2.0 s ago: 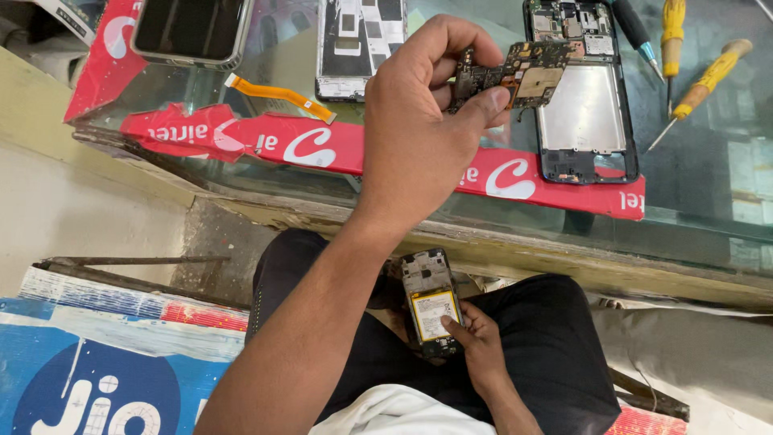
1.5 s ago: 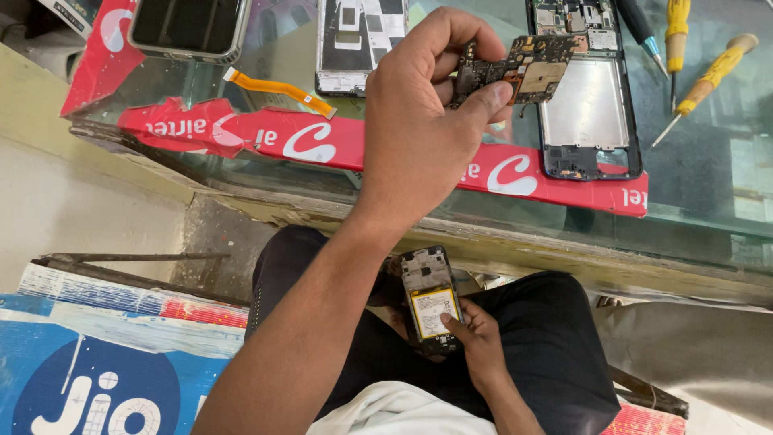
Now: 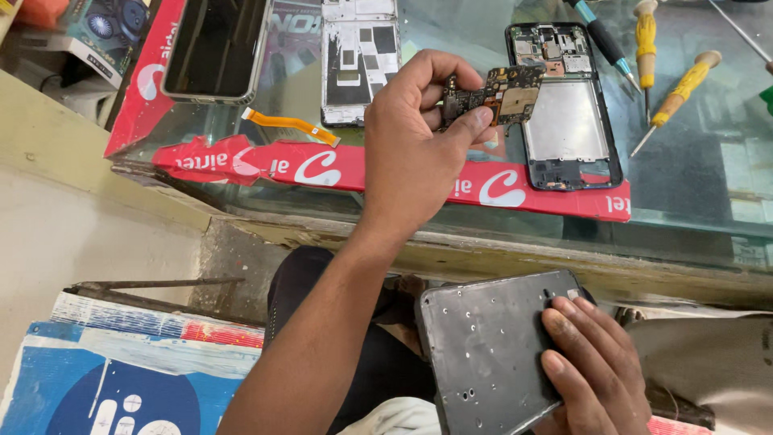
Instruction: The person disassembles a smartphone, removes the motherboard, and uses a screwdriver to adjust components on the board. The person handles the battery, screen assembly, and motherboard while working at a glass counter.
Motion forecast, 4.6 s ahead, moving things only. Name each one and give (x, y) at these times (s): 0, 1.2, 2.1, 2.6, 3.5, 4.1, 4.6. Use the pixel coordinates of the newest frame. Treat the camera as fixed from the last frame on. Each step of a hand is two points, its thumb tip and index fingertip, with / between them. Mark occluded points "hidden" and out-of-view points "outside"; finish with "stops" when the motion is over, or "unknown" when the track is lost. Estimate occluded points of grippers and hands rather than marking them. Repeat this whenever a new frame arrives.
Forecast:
phone motherboard: (495, 97) (495, 96) (489, 91) (490, 91) (490, 98) (485, 104) (478, 88)
opened phone with yellow-edged battery: (507, 353) (531, 264) (444, 320) (442, 314) stops
left hand: (483, 108)/(473, 84) (483, 106)/(472, 84) (479, 105)/(470, 67) (453, 108)/(458, 53) (480, 96)/(459, 58) (476, 101)/(456, 64) (472, 93)/(455, 61)
right hand: (558, 383)/(556, 347) (543, 307)/(539, 270) (451, 329)/(447, 308) (449, 319)/(447, 303) stops

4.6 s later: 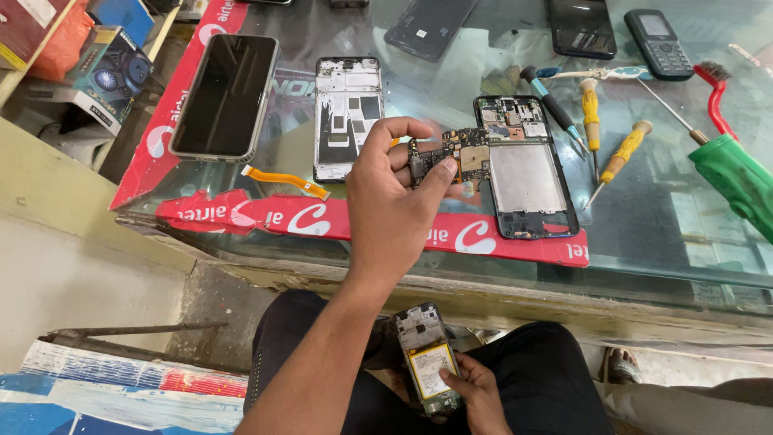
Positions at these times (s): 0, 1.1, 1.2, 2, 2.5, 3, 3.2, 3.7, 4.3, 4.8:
phone motherboard: (451, 157) (361, 358) (361, 356) (355, 330) (354, 126) (370, 141) (369, 143) hidden hidden hidden
opened phone with yellow-edged battery: (430, 359) (447, 233) (449, 209) (444, 184) stops
left hand: (446, 161)/(430, 135) (351, 365)/(333, 343) (351, 363)/(333, 337) (338, 344)/(329, 322) (348, 130)/(331, 102) (355, 144)/(341, 134) (353, 140)/(339, 131) unknown
right hand: (438, 366)/(435, 348) (480, 316)/(483, 258) (486, 294)/(488, 259) (432, 358)/(426, 361) (412, 368)/(410, 363) (416, 373)/(413, 370) (420, 369)/(417, 366) (609, 407)/(607, 400) (626, 424)/(620, 411) (628, 424)/(620, 412)

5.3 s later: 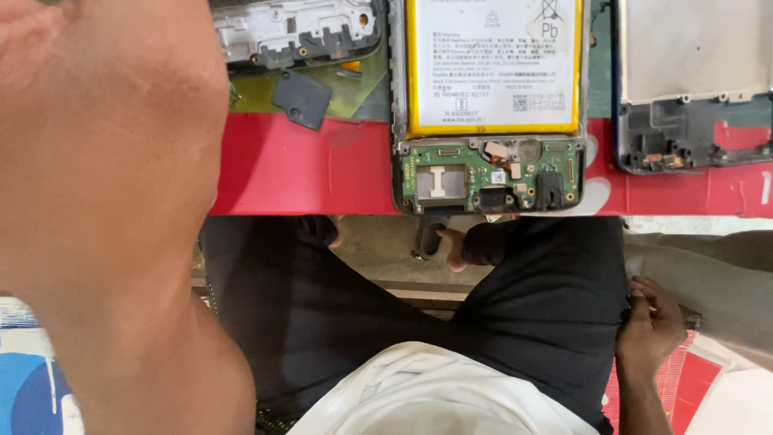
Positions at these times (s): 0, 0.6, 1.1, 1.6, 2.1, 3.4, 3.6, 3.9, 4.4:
black phone frame with silver plate: (698, 36) (698, 36) (698, 36) (698, 36) (698, 36) (664, 3) outside outside outside
left hand: (205, 73)/(185, 148) outside outside outside outside (545, 204)/(527, 149) (527, 96)/(546, 23) outside outside
right hand: (642, 296)/(633, 285) (554, 286)/(557, 287) (507, 218)/(561, 113) (526, 191)/(542, 106) outside outside outside outside outside

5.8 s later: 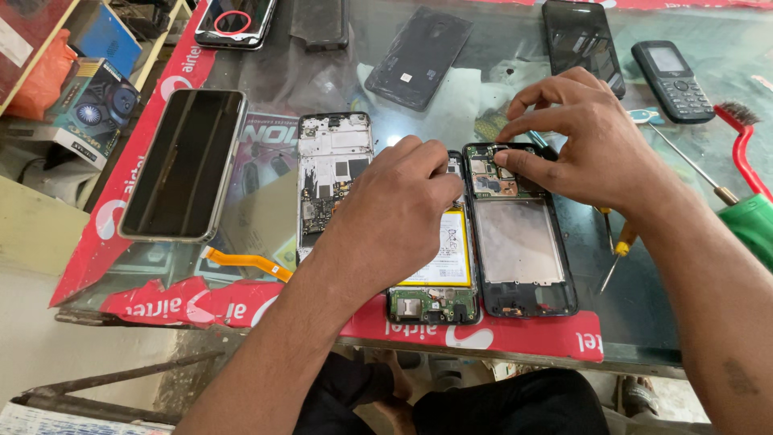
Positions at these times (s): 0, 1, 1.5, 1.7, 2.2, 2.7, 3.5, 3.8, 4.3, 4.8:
phone motherboard: (326, 208) (326, 208) (326, 208) (326, 208) (326, 208) (326, 208) (326, 208) (326, 208) (326, 208) (333, 228)
left hand: (436, 200)/(442, 205) (437, 207)/(437, 207) (443, 202)/(441, 203) (444, 210)/(439, 208) (437, 201)/(446, 200) (435, 199)/(450, 195) (441, 206)/(439, 211) (440, 209)/(447, 211) (354, 305)/(362, 277) (331, 259)/(316, 220)
right hand: (501, 162)/(507, 132) (504, 176)/(501, 139) (501, 176)/(501, 138) (501, 176)/(500, 137) (502, 175)/(501, 138) (501, 176)/(501, 138) (502, 176)/(505, 136) (504, 180)/(508, 139) (515, 177)/(518, 141) (511, 181)/(521, 144)

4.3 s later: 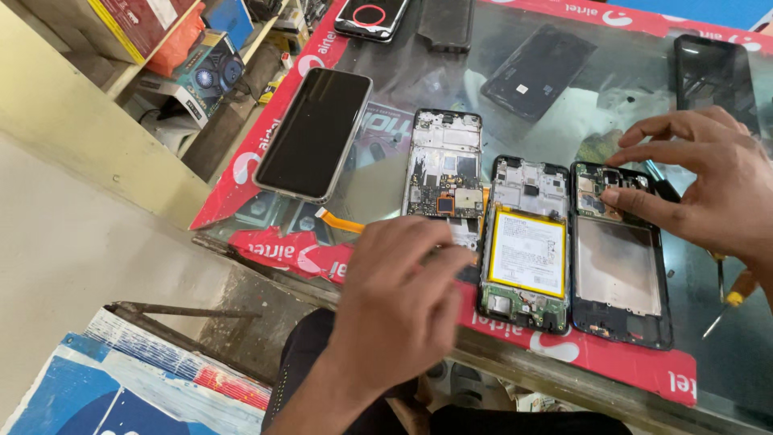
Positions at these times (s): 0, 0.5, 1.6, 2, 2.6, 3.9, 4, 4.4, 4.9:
phone motherboard: (446, 199) (448, 206) (608, 180) (579, 202) (596, 196) (611, 183) stops
black phone frame with silver plate: (618, 253) (615, 255) (606, 264) stops
left hand: (446, 282)/(462, 258) (429, 237)/(424, 198) (577, 189)/(594, 173) (547, 203)/(566, 198) (555, 197)/(575, 191) (550, 205)/(593, 184) (550, 205)/(591, 185) (553, 198)/(586, 189) (552, 184)/(585, 182)
right hand: (610, 202)/(621, 166) (604, 205)/(622, 170) (628, 183)/(611, 143) (607, 229)/(603, 183) (629, 212)/(619, 183) (648, 202)/(641, 159) (648, 200)/(641, 163) (645, 198)/(636, 157) (636, 198)/(638, 157)

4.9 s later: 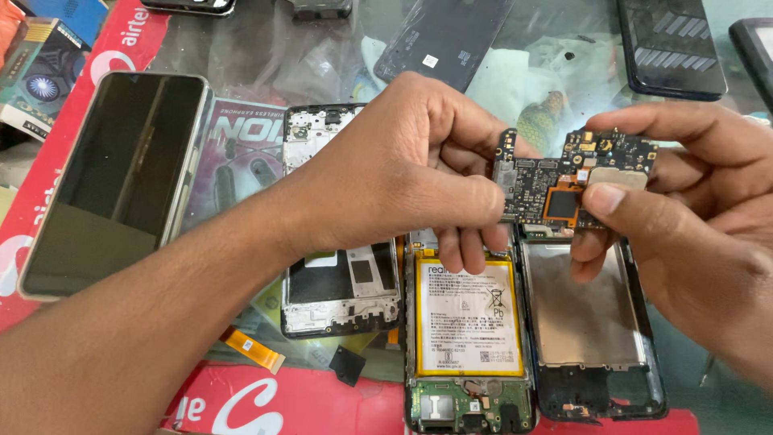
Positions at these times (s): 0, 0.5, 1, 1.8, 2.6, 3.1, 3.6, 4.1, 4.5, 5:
phone motherboard: (571, 180) (570, 183) (544, 169) (512, 167) (530, 103) (535, 100) (537, 114) stops
black and teal screwdriver: (597, 130) (597, 130) (597, 130) (623, 177) (681, 224) (661, 235) (661, 243) (652, 246) (646, 247) (653, 250)
left hand: (493, 201)/(541, 185) (501, 192)/(538, 191) (500, 179)/(503, 179) (489, 179)/(484, 124) (491, 183)/(544, 91) (503, 185)/(547, 90) (507, 195)/(547, 102) (505, 198)/(549, 109) stops
right hand: (608, 188)/(601, 126) (604, 183)/(597, 122) outside (656, 209)/(696, 215) (578, 191)/(596, 163) (570, 208)/(604, 176) (567, 213)/(589, 193) (551, 214)/(579, 194) (544, 215)/(578, 198) (552, 204)/(580, 189)

